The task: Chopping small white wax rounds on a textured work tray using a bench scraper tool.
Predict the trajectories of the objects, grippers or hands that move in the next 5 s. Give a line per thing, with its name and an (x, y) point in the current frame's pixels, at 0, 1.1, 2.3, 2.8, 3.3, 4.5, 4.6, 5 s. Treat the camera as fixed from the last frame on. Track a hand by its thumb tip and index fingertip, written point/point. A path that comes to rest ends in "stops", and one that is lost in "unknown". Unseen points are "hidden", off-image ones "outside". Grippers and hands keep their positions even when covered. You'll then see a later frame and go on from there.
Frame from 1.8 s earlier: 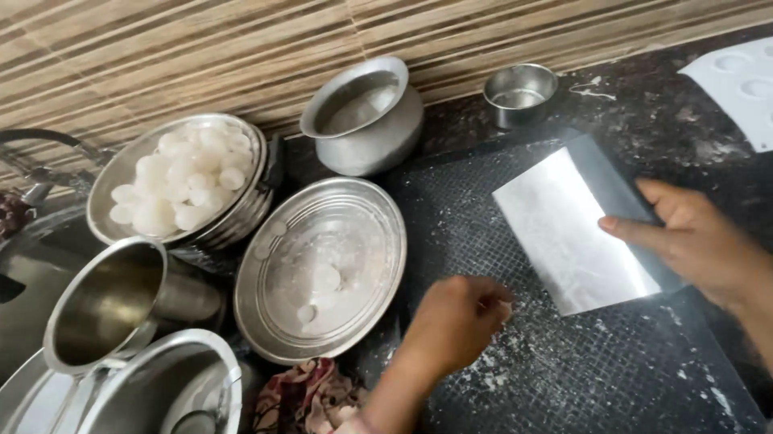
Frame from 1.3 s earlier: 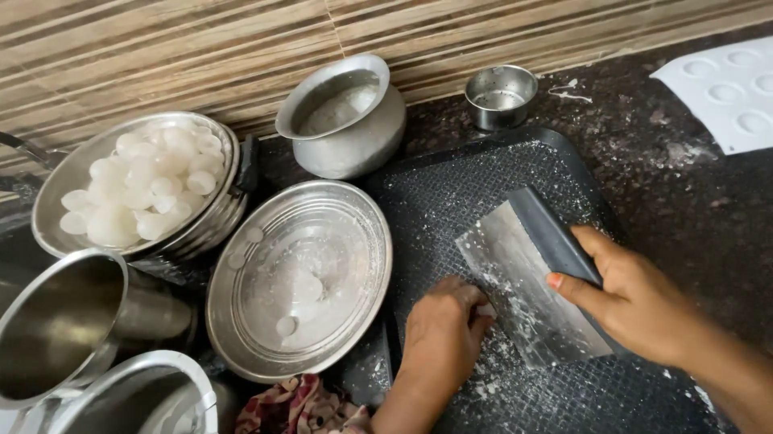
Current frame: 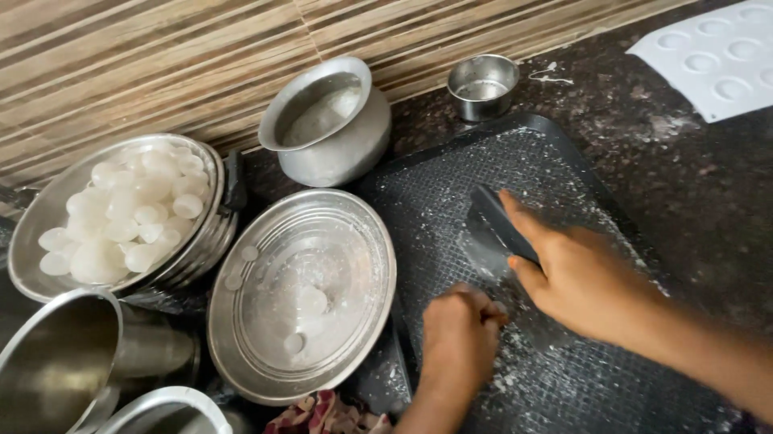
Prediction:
steel bench scraper with dark handle: (513, 251) (502, 247) (518, 251) (497, 248) (481, 243) (507, 251) (506, 253) (470, 245)
right hand: (514, 265)/(513, 190) (502, 265)/(502, 191) (521, 263)/(522, 189) (507, 270)/(505, 198) (490, 249)/(485, 186) (513, 261)/(506, 189) (512, 266)/(510, 194) (493, 282)/(487, 214)

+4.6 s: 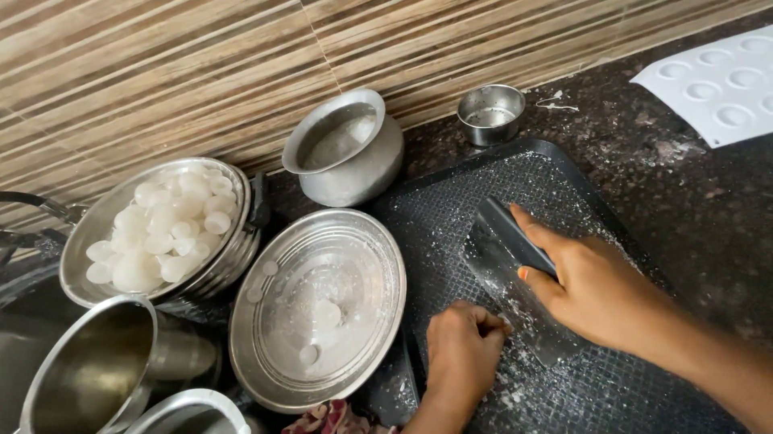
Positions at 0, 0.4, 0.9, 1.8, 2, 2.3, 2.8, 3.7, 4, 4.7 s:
steel bench scraper with dark handle: (519, 268) (483, 259) (499, 248) (490, 249) (447, 250) (520, 256) (522, 264) (455, 238) (505, 256) (499, 258)
left hand: (500, 329)/(502, 325) (497, 329)/(500, 322) (500, 322)/(498, 321) (494, 318)/(499, 315) (498, 312)/(494, 313) (503, 322)/(501, 319) (502, 323)/(501, 321) (493, 325)/(493, 321) stops
right hand: (525, 280)/(523, 210) (507, 296)/(501, 229) (521, 277)/(512, 214) (511, 282)/(507, 217) (504, 310)/(468, 237) (522, 262)/(515, 198) (525, 270)/(527, 201) (493, 295)/(474, 222) (513, 273)/(513, 203) (515, 283)/(513, 215)

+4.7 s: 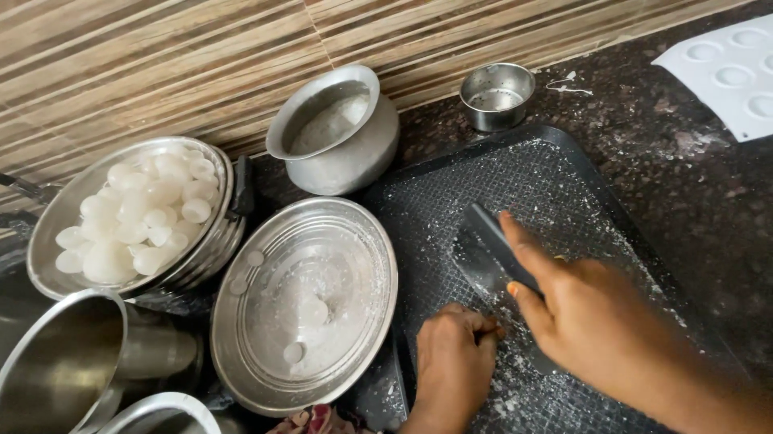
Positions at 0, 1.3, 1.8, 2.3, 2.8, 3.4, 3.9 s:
steel bench scraper with dark handle: (495, 268) (500, 266) (496, 251) (501, 264) (485, 248) (492, 264) (462, 256)
right hand: (511, 296)/(513, 219) (510, 294)/(511, 219) (497, 272)/(497, 198) (508, 286)/(513, 210) (496, 274)/(497, 202) (507, 284)/(508, 211) (482, 293)/(478, 222)

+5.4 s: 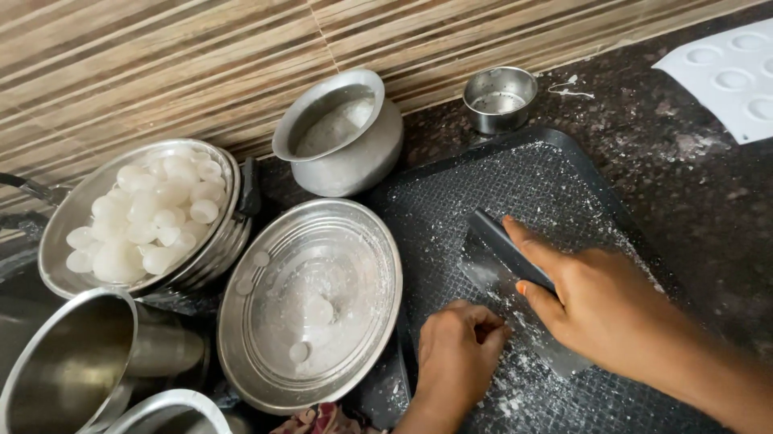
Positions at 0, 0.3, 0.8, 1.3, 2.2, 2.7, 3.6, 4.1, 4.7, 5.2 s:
steel bench scraper with dark handle: (517, 277) (513, 279) (495, 253) (593, 252) (609, 230) (597, 239) (588, 232) (590, 237) (582, 265) (599, 292)
small white wax round: (298, 352) (298, 352) (298, 352) (298, 352) (298, 352) (298, 352) (298, 352) (369, 354) (486, 358) (482, 341)
left hand: (509, 333)/(499, 328) (502, 329)/(494, 326) (501, 329)/(499, 323) (507, 324)/(514, 313) (318, 335)/(309, 316) (292, 276)/(267, 274) (288, 317)/(274, 311) (319, 350)/(306, 347) (497, 370)/(489, 347) (483, 367)/(480, 332)
right hand: (521, 295)/(514, 219) (516, 296)/(511, 221) (514, 274)/(505, 212) (607, 257)/(615, 175) (620, 207)/(605, 184) (617, 219)/(616, 187) (610, 219)/(599, 187) (604, 225)/(597, 188) (597, 249)/(585, 208) (615, 289)/(614, 239)

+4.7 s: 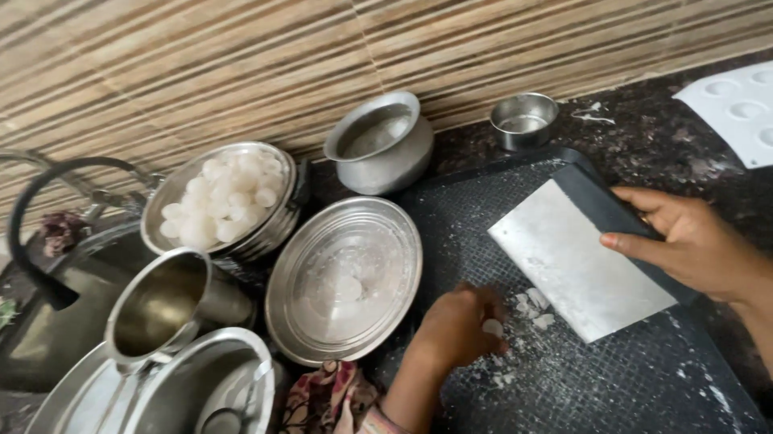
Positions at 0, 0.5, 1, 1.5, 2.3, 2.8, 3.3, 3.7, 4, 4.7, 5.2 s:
steel bench scraper with dark handle: (592, 256) (605, 280) (621, 318) (595, 311) (590, 314) (552, 298) (562, 291) (532, 258) (554, 280) (557, 281) (561, 287)
small white wax round: (493, 328) (490, 314) (490, 319) (510, 337) (517, 320) (521, 323) (525, 323) stops
left hand: (502, 340)/(497, 320) (489, 334)/(489, 305) (492, 341)/(491, 308) (512, 346)/(505, 330) (519, 330)/(508, 315) (526, 331)/(509, 320) (528, 331)/(510, 323) (527, 328)/(511, 320) (525, 339)/(511, 326) (525, 324)/(516, 322) (525, 326)/(517, 327)
right hand: (605, 240)/(599, 204) (618, 275)/(624, 232) (639, 320)/(640, 261) (615, 325)/(635, 275) (588, 315)/(604, 267) (558, 304)/(564, 250) (563, 295)/(579, 243) (541, 273)/(552, 226) (569, 284)/(585, 231) (570, 287)/(583, 234) (566, 292)/(583, 239)

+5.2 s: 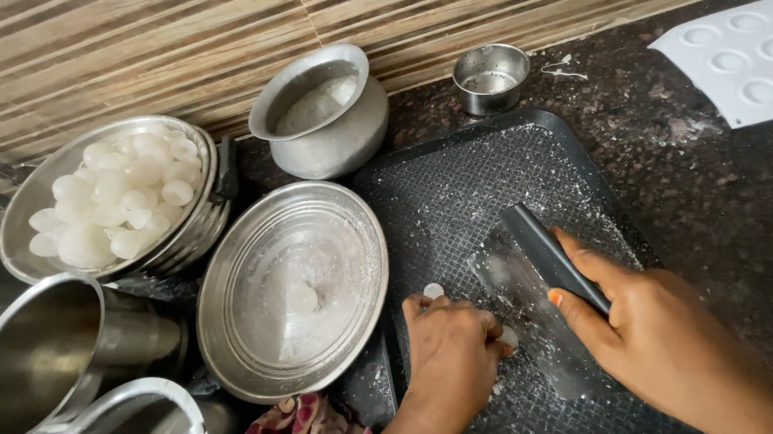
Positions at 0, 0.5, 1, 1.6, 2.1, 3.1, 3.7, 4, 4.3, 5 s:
steel bench scraper with dark handle: (546, 295) (534, 288) (490, 248) (518, 278) (511, 260) (495, 259) (522, 269) (510, 261) (480, 247) (494, 252)
left hand: (506, 343)/(497, 345) (503, 338)/(500, 341) (499, 339)/(505, 344) (499, 341)/(498, 345) (498, 336)/(497, 342) (497, 336)/(500, 341) (493, 334)/(499, 340) (486, 332)/(498, 344) stops
right hand: (554, 302)/(565, 236) (548, 303)/(559, 240) (507, 275)/(514, 218) (526, 290)/(539, 229) (516, 273)/(528, 216) (513, 298)/(519, 225) (528, 273)/(531, 208) (517, 268)/(524, 207) (498, 270)/(508, 214) (516, 290)/(524, 226)

